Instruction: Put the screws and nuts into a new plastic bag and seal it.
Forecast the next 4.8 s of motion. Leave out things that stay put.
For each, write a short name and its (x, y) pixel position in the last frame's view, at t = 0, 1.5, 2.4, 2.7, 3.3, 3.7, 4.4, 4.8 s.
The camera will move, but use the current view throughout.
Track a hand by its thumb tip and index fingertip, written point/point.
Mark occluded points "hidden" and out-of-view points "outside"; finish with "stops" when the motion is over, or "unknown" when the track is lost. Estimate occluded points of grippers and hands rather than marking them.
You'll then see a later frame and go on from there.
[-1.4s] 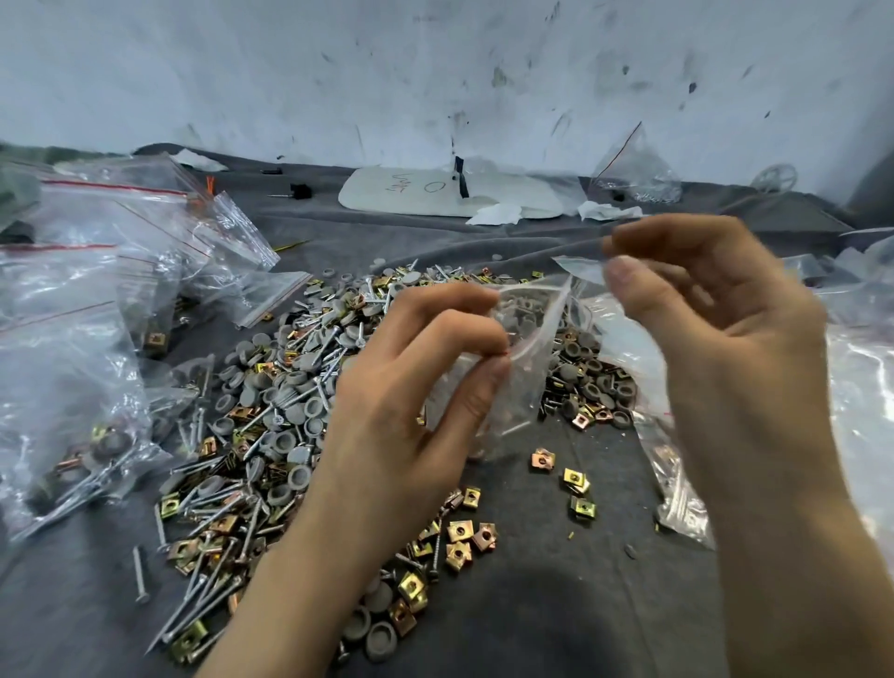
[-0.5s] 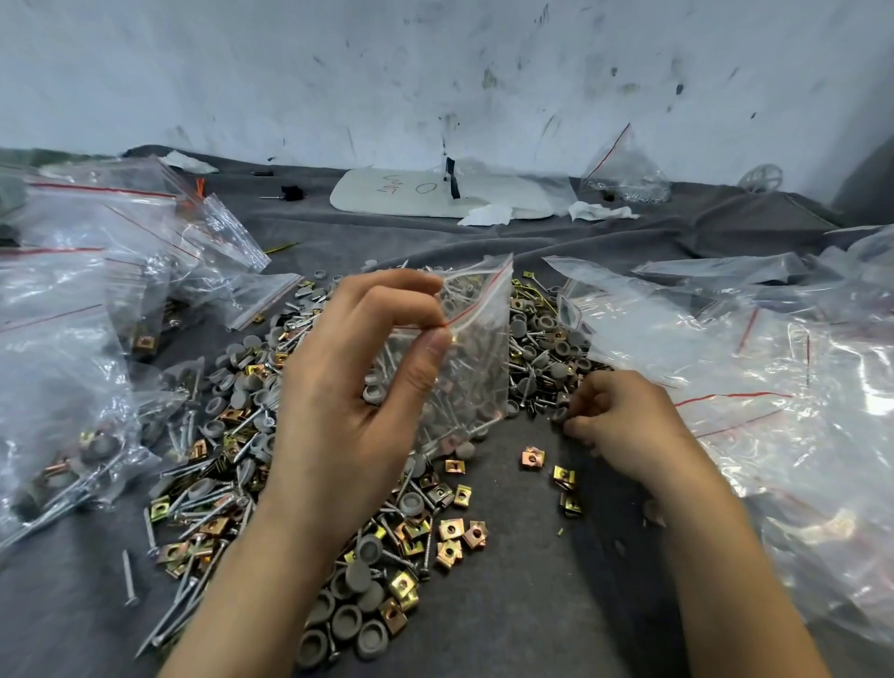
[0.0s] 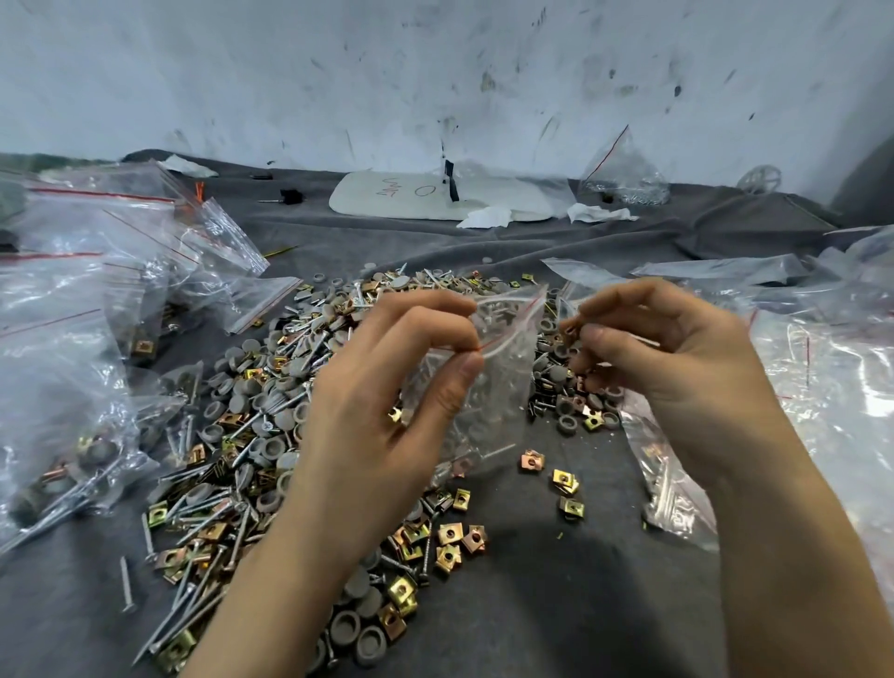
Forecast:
clear zip bag with hardware: (479, 375) (436, 349) (428, 355) (452, 364) (504, 394) (454, 340) (430, 336) (444, 339)
square brass clip nut: hidden hidden (515, 401) (534, 282) (530, 311) hidden hidden hidden
left hand: (476, 347)/(484, 341) (415, 315)/(423, 302) (398, 312)/(406, 309) (449, 329)/(464, 327) (506, 350)/(522, 350) (434, 303)/(444, 291) (400, 290)/(414, 273) (415, 295)/(427, 285)
right hand: (579, 335)/(589, 314) (490, 410)/(492, 403) (510, 391)/(509, 394) (547, 278)/(536, 274) (538, 298)/(521, 296) (551, 350)/(542, 336) (513, 409)/(523, 401) (519, 399)/(534, 395)

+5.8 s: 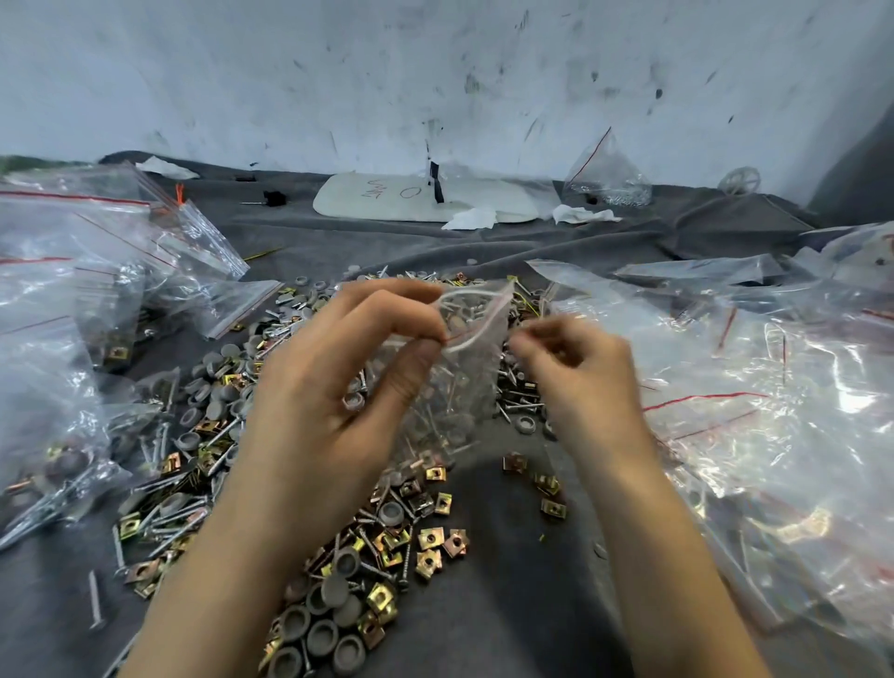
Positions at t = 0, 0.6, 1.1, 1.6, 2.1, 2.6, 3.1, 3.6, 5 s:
clear zip bag with hardware: (444, 375) (417, 360) (427, 372) (415, 363) (384, 355) (444, 407) (428, 377) (413, 380) (376, 363)
grey plastic cap: hidden hidden hidden hidden (463, 432) (474, 301) hidden hidden hidden
left hand: (441, 338)/(456, 337) (400, 318)/(414, 309) (418, 332)/(438, 326) (402, 323)/(416, 321) (367, 306)/(381, 305) (445, 354)/(465, 360) (412, 323)/(429, 324) (404, 325)/(418, 323) (364, 306)/(375, 300)
right hand: (507, 332)/(506, 337) (442, 397)/(456, 400) (514, 290)/(521, 280) (525, 289)/(511, 279) (466, 423)/(453, 413) (471, 289)/(475, 272) (456, 427)/(454, 420) (466, 388)/(466, 377) (467, 426)/(464, 415)

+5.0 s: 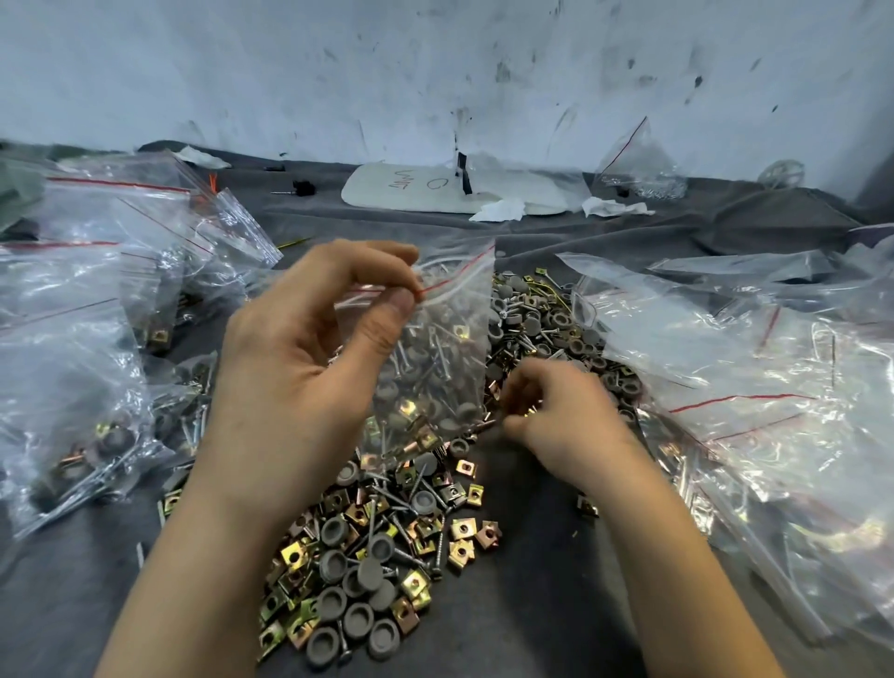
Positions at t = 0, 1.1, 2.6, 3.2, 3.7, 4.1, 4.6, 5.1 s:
clear zip bag with hardware: (426, 350) (470, 373) (487, 390) (506, 403) (495, 398) (502, 406) (509, 402) (496, 406)
grey plastic cap: hidden hidden (577, 413) (617, 269) hidden hidden hidden hidden
grey plastic cap: hidden hidden hidden (586, 413) (580, 409) (605, 262) hidden hidden
left hand: (415, 291)/(428, 286) (459, 308)/(480, 305) (485, 334)/(505, 338) (505, 347)/(529, 353) (495, 341)/(518, 337) (505, 349)/(525, 352) (511, 345)/(532, 345) (507, 345)/(516, 348)
right hand: (499, 418)/(497, 407) (552, 421)/(552, 413) (566, 399)/(560, 390) (614, 264)/(617, 248) (571, 404)/(570, 402) (614, 248)/(599, 245) (607, 281)/(585, 282) (587, 341)/(568, 327)

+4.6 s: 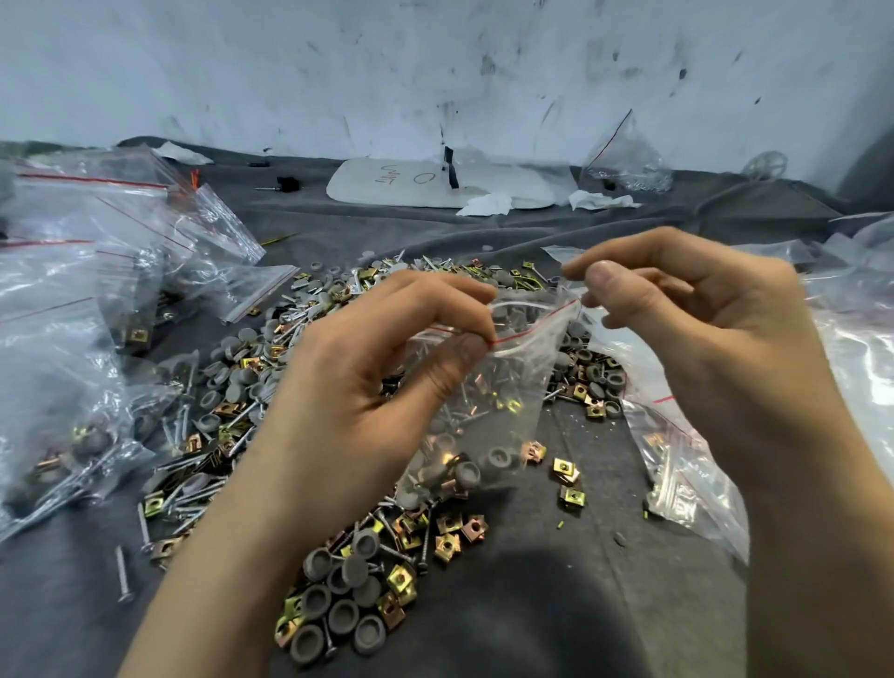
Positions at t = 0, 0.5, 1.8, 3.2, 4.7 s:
clear zip bag with hardware: (486, 394) (476, 399) (494, 400) (497, 415) (505, 412)
left hand: (487, 337)/(509, 337) (485, 337)/(494, 340) (456, 337)/(468, 291) (497, 356)/(499, 276) (490, 349)/(470, 254)
right hand: (584, 271)/(563, 273) (566, 332)/(548, 318) (561, 340)/(549, 331) (497, 371)/(499, 361) (575, 365)/(583, 362)

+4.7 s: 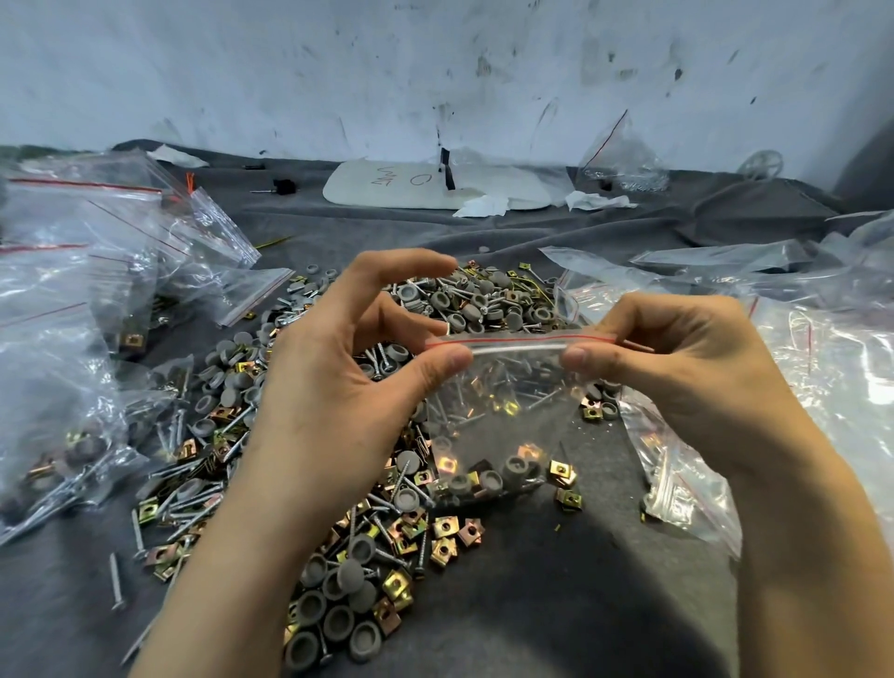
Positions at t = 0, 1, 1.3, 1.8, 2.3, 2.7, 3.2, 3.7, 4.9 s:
clear zip bag with hardware: (500, 417) (548, 325) (488, 319) (454, 318) (451, 304) (475, 321) (461, 315) (133, 274) (5, 274)
left hand: (484, 353)/(462, 258) (530, 453)/(520, 383) (485, 390)/(504, 386) (455, 361)/(486, 354) (480, 403)/(455, 299) (456, 365)/(464, 310) (451, 390)/(457, 310) (163, 287)/(209, 267) (368, 334)/(387, 287)
right hand: (570, 369)/(579, 365) (583, 275)/(521, 268) (541, 301)/(475, 311) (487, 365)/(445, 337) (503, 354)/(466, 316) (508, 374)/(473, 352) (522, 331)/(467, 335) (537, 319)/(484, 340) (666, 336)/(655, 320)

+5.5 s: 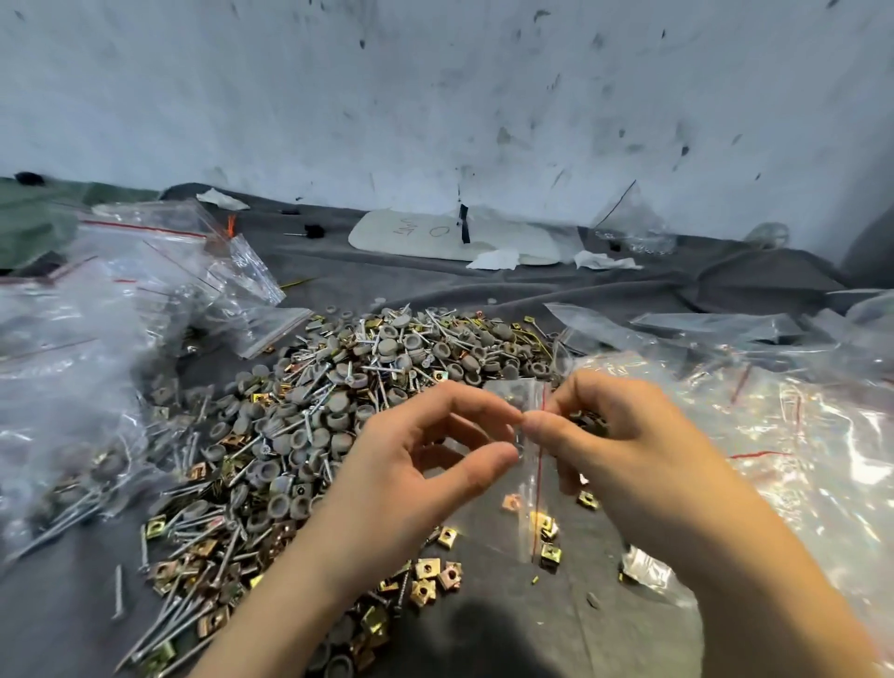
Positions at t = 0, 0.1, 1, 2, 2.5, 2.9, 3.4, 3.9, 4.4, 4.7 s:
empty clear zip bag: (496, 468) (493, 470) (479, 498) (447, 518) (444, 516) (443, 509) (450, 512) (457, 507) (452, 509) (452, 500)
left hand: (516, 458)/(527, 425) (520, 467)/(523, 420) (500, 455)/(525, 391) (479, 415)/(509, 357) (483, 431)/(505, 358) (467, 423)/(494, 351) (484, 436)/(515, 350) (501, 457)/(494, 393) (479, 448)/(508, 361) (448, 424)/(463, 402)
right hand: (515, 410)/(540, 438) (511, 406)/(534, 441) (478, 396)/(500, 454) (467, 395)/(480, 460) (467, 434)/(477, 470) (453, 424)/(466, 468) (478, 432)/(472, 480) (479, 435)/(485, 474) (464, 432)/(485, 467) (494, 431)/(534, 471)

